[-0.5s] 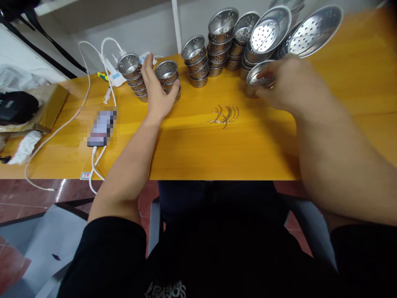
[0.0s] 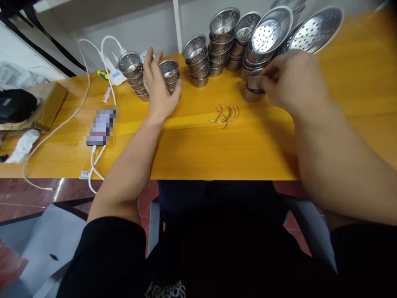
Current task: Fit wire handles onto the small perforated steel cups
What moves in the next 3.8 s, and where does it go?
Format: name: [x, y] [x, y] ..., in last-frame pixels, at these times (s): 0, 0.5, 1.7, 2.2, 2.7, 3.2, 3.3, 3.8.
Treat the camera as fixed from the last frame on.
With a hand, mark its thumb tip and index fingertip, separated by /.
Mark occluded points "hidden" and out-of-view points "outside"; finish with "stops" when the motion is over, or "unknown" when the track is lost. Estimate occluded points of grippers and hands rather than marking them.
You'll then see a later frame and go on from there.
small perforated steel cup: [258, 78] [215, 82] [207, 97] [199, 88] [163, 59] [167, 64] stops
left hand: [179, 88]/[164, 43] [209, 108]/[205, 73] [210, 111]/[217, 86] [202, 104]/[208, 73] [167, 71]/[160, 49] [171, 73]/[159, 51] [170, 73]/[154, 48] [173, 79]/[154, 49]
right hand: [263, 83]/[255, 79] [222, 88]/[219, 93] [206, 110]/[214, 107] [211, 100]/[218, 100] [206, 118]/[214, 115] [207, 121]/[215, 117] [207, 121]/[215, 118] [206, 124]/[215, 120]

